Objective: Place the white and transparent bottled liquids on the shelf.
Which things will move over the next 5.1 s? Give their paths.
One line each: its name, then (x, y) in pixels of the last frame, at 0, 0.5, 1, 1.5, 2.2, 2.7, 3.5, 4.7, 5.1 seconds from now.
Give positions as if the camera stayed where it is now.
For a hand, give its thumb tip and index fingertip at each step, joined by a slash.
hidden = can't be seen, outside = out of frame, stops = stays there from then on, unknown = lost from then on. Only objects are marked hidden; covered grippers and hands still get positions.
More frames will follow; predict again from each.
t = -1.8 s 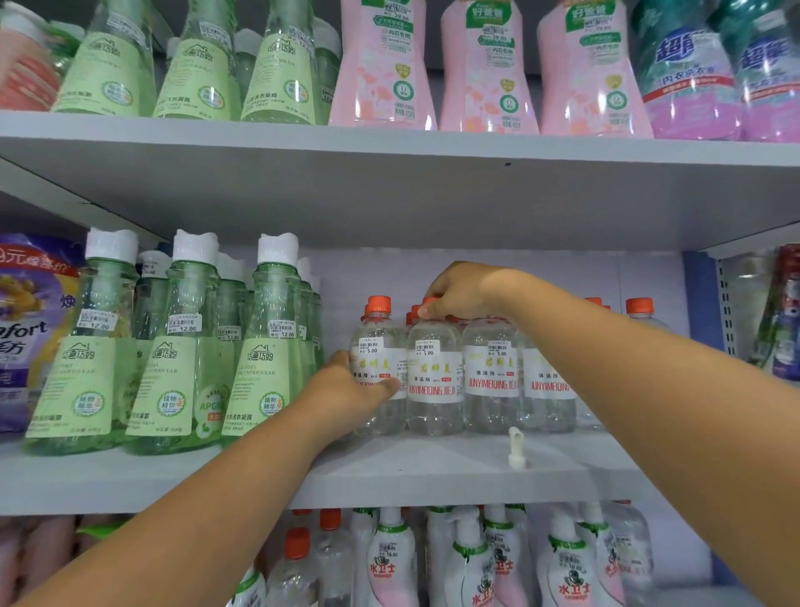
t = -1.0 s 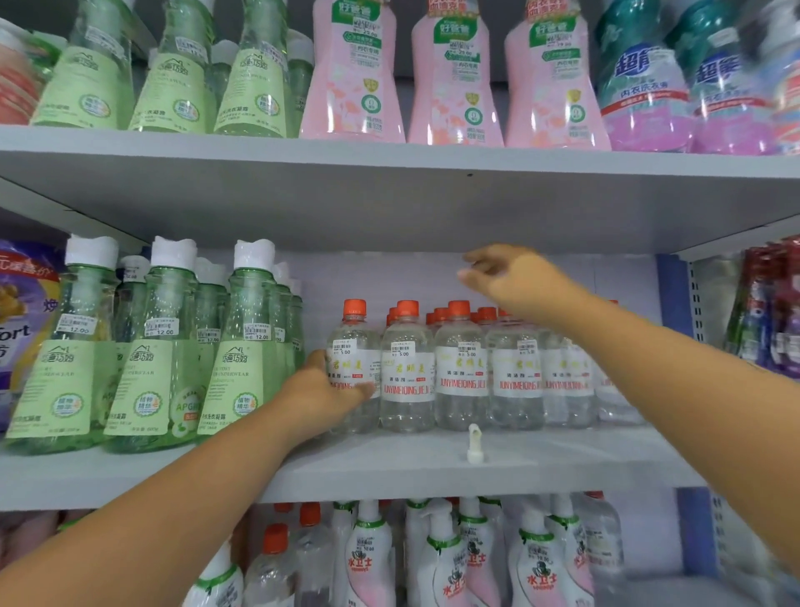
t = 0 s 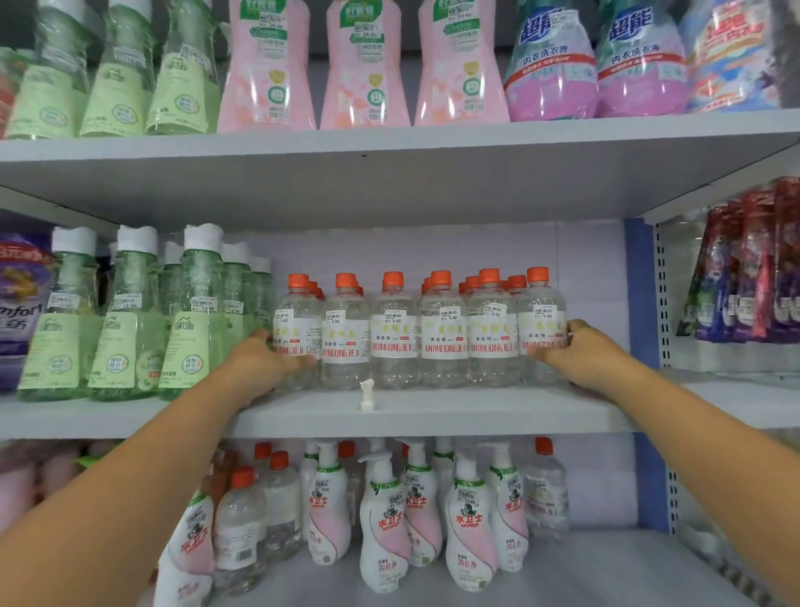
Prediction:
clear bottle with orange cap: (239, 532) (239, 532) (245, 528) (261, 516) (239, 570) (277, 588) (477, 324) (491, 333) (492, 333)
clear bottle with orange cap: (280, 507) (280, 507) (280, 507) (284, 501) (289, 548) (351, 590) (594, 321) (554, 330) (557, 331)
left hand: (318, 359)/(285, 336) (220, 459)/(212, 436) (234, 575)/(224, 529) (266, 544)/(191, 524) outside/(198, 541) outside/(254, 582) (532, 345)/(492, 335) (511, 352)/(475, 329) (519, 362)/(476, 333)
right hand: (528, 348)/(548, 337) (452, 432)/(452, 408) (269, 517)/(287, 499) (271, 491)/(285, 478) (282, 493)/(293, 505) (313, 602)/(342, 550) (560, 295)/(581, 300) (543, 350)/(566, 318) (542, 354)/(563, 330)

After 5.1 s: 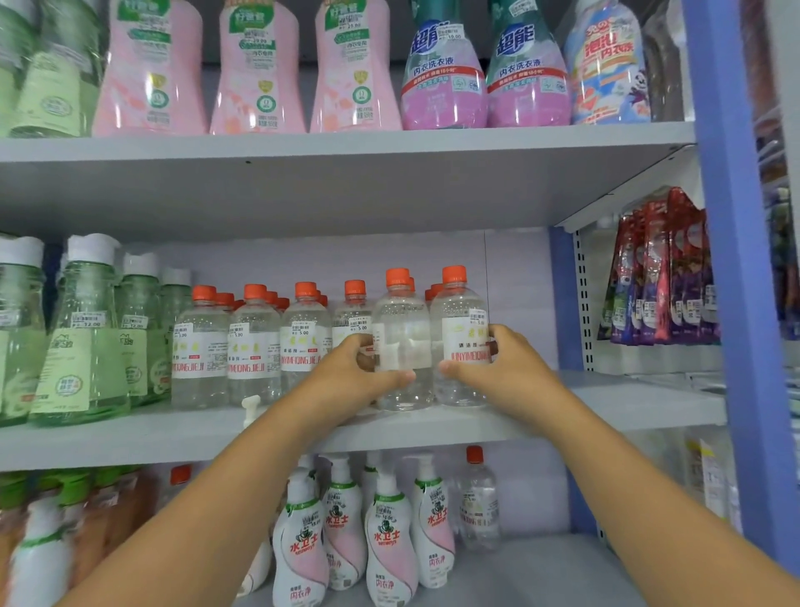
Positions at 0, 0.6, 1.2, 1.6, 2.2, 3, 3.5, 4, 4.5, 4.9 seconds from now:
white and pink pump bottle: (300, 544) (300, 544) (300, 544) (300, 544) (300, 544) (300, 544) (300, 544) (297, 545) (188, 548) (166, 533)
white and pink pump bottle: (390, 542) (390, 542) (390, 542) (390, 542) (390, 542) (390, 542) (390, 542) (381, 540) (421, 543) (424, 537)
left hand: (416, 371)/(384, 342) (416, 375)/(386, 337) (422, 375)/(393, 344) (426, 377)/(396, 340) (438, 377)/(395, 346) (420, 367)/(391, 330) (268, 594)/(260, 569) (303, 571)/(284, 536) (201, 561)/(186, 535) (192, 547)/(168, 529)
right hand: (440, 363)/(466, 337) (447, 365)/(462, 339) (441, 367)/(463, 337) (445, 372)/(458, 350) (442, 372)/(464, 344) (441, 372)/(464, 341) (450, 540)/(451, 514) (365, 584)/(392, 567) (417, 587)/(429, 567) (402, 567)/(428, 543)

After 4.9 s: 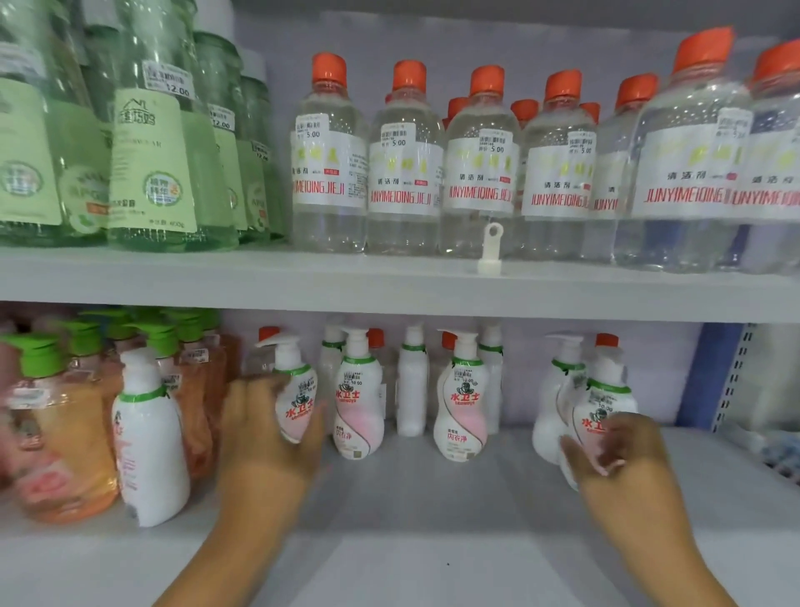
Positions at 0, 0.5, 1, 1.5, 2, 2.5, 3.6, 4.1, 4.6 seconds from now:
clear bottle with orange cap: (381, 369) (381, 369) (381, 369) (381, 369) (377, 390) (365, 463) hidden outside (516, 150)
clear bottle with orange cap: (446, 357) (446, 357) (446, 357) (446, 357) (450, 387) (474, 462) outside (787, 57) (635, 137)
white and pink pump bottle: (294, 398) (294, 375) (294, 375) (294, 375) (294, 375) (294, 375) hidden hidden hidden
white and pink pump bottle: (599, 426) (628, 405) stops
white and pink pump bottle: (358, 398) (366, 414) (291, 434) (271, 422) (271, 422) (271, 422) (271, 422) (271, 422) hidden
white and pink pump bottle: (461, 402) (471, 416) (577, 433) (599, 424) stops
left hand: (320, 413)/(288, 393) (383, 411)/(341, 369) (309, 445)/(265, 388) (378, 393)/(359, 368) (381, 334)/(382, 351) (381, 395)/(376, 372) unknown
right hand: (559, 451)/(593, 431) (462, 419)/(480, 406) (564, 436)/(586, 422) (482, 388)/(497, 371) (446, 339)/(451, 351) (469, 394)/(468, 379) outside (669, 111)/(698, 121) (567, 178)/(685, 88)

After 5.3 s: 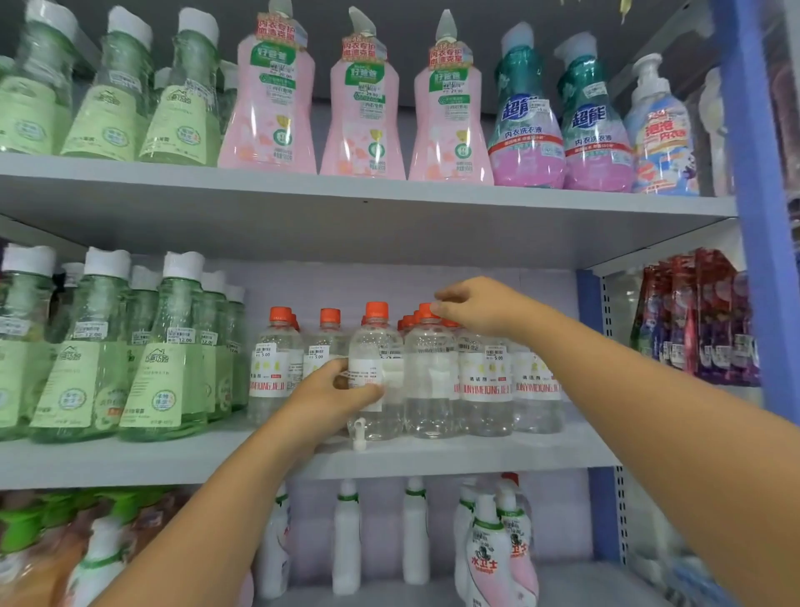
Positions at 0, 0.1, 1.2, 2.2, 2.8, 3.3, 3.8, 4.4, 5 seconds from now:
clear bottle with orange cap: hidden hidden hidden hidden hidden hidden (206, 536) (206, 536) (241, 548)
clear bottle with orange cap: hidden hidden hidden hidden hidden hidden hidden (495, 497) (510, 521)
white and pink pump bottle: (515, 538) (515, 538) (515, 538) (515, 538) (515, 538) (515, 538) (515, 538) (501, 551) (423, 552)
white and pink pump bottle: hidden hidden hidden hidden hidden (212, 571) (339, 558) stops
white and pink pump bottle: (489, 554) (489, 554) (489, 554) (489, 554) (489, 554) (480, 561) (408, 548) (382, 543) (382, 543)
left hand: (383, 386)/(372, 369) (386, 385)/(371, 367) (392, 392)/(364, 369) (389, 394)/(366, 374) (306, 403)/(302, 383) outside/(203, 577) (312, 596)/(303, 572) (240, 569)/(239, 546) (256, 572)/(246, 560)
right hand: (430, 306)/(435, 299) (428, 307)/(429, 313) (415, 307)/(426, 314) (416, 307)/(427, 302) (509, 372)/(503, 365) (462, 578)/(501, 549) (396, 571)/(414, 557) (494, 543)/(526, 530) (504, 532)/(528, 518)

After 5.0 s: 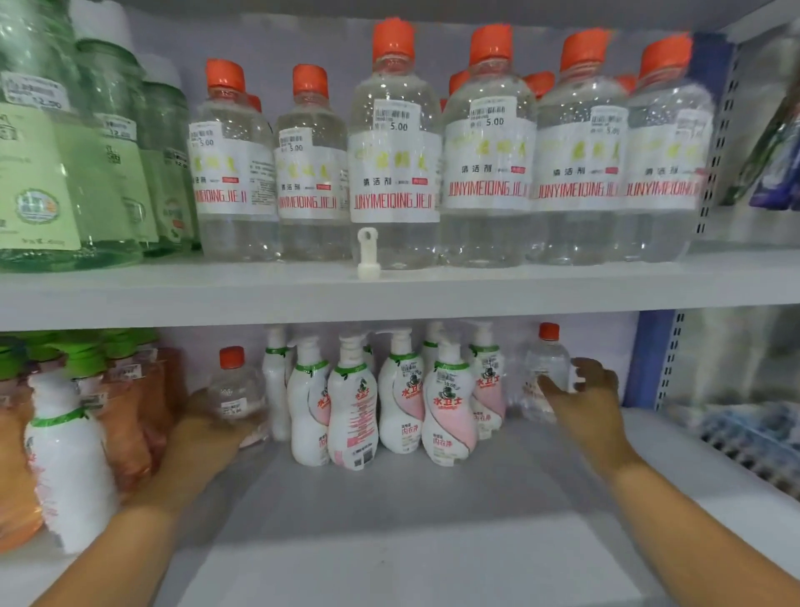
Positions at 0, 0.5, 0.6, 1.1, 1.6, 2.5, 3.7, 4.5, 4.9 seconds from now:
clear bottle with orange cap: (238, 400) (305, 476) (315, 481) (168, 581) hidden (177, 155) (192, 152) stops
clear bottle with orange cap: (546, 373) (532, 410) (523, 430) (391, 534) outside (304, 166) (299, 154) stops
white and pink pump bottle: (449, 407) (449, 407) (449, 407) (449, 407) (449, 407) (449, 407) (449, 407) (447, 402) (552, 439)
white and pink pump bottle: (70, 463) (70, 463) (70, 463) (70, 463) (70, 463) (70, 463) (70, 463) (73, 446) (406, 465)
left hand: (263, 421)/(250, 410) (325, 499)/(296, 459) (328, 511)/(301, 468) outside/(202, 501) unknown
right hand: (539, 384)/(567, 370) (514, 433)/(520, 410) (504, 455)/(510, 417) (362, 572)/(382, 476) unknown

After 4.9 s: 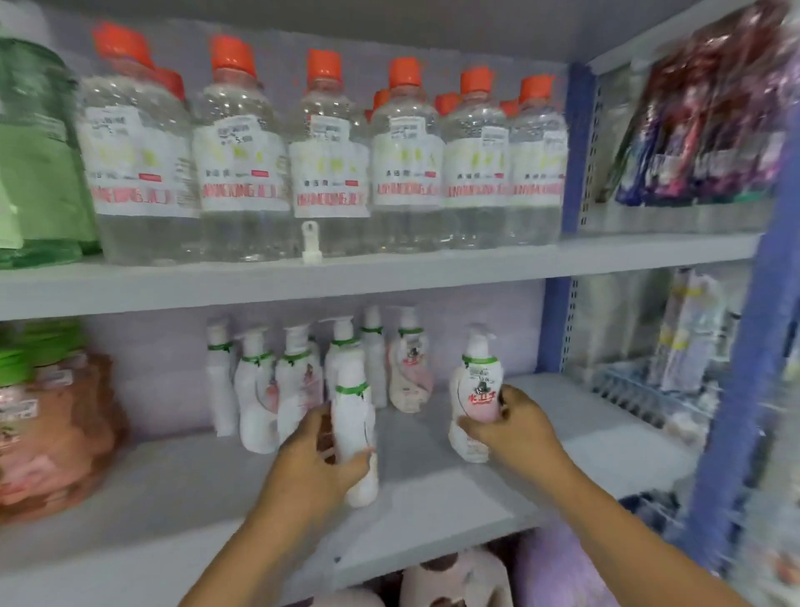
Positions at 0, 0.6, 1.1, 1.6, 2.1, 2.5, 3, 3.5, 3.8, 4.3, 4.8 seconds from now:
white and pink pump bottle: (476, 398) (614, 366) (605, 369) stops
white and pink pump bottle: (298, 388) (298, 388) (298, 388) (298, 388) (298, 388) (298, 388) (298, 388) (298, 388) (298, 388) (298, 388) (325, 387)
white and pink pump bottle: (341, 350) (341, 350) (341, 350) (341, 350) (351, 356) (451, 375) (515, 366) (521, 364) stops
white and pink pump bottle: (409, 363) (409, 363) (409, 363) (409, 363) (408, 361) (525, 390) (568, 381) (556, 376) stops
white and pink pump bottle: (354, 428) (563, 364) (581, 351) (582, 336) stops
white and pink pump bottle: (372, 354) (372, 354) (372, 354) (372, 354) (372, 354) (372, 354) (372, 354) (372, 354) (372, 354) (372, 354) (388, 369)
left hand: (369, 458)/(352, 414) (549, 394)/(551, 366) (576, 382)/(567, 361) (530, 373)/(517, 348) (368, 373)/(326, 336) (470, 362)/(458, 346) (515, 383)/(509, 359) (519, 378)/(515, 369) (519, 377)/(517, 367) (336, 378)/(322, 359) (338, 402)/(322, 390)
right hand: (460, 423)/(477, 404) (591, 389)/(598, 370) (588, 401)/(608, 381) (598, 391)/(614, 370) (383, 363)/(412, 347) (503, 402)/(525, 369) (549, 410)/(580, 390) (542, 400)/(574, 384) (542, 401)/(572, 386) (407, 377)/(419, 363) (370, 378)/(388, 360)

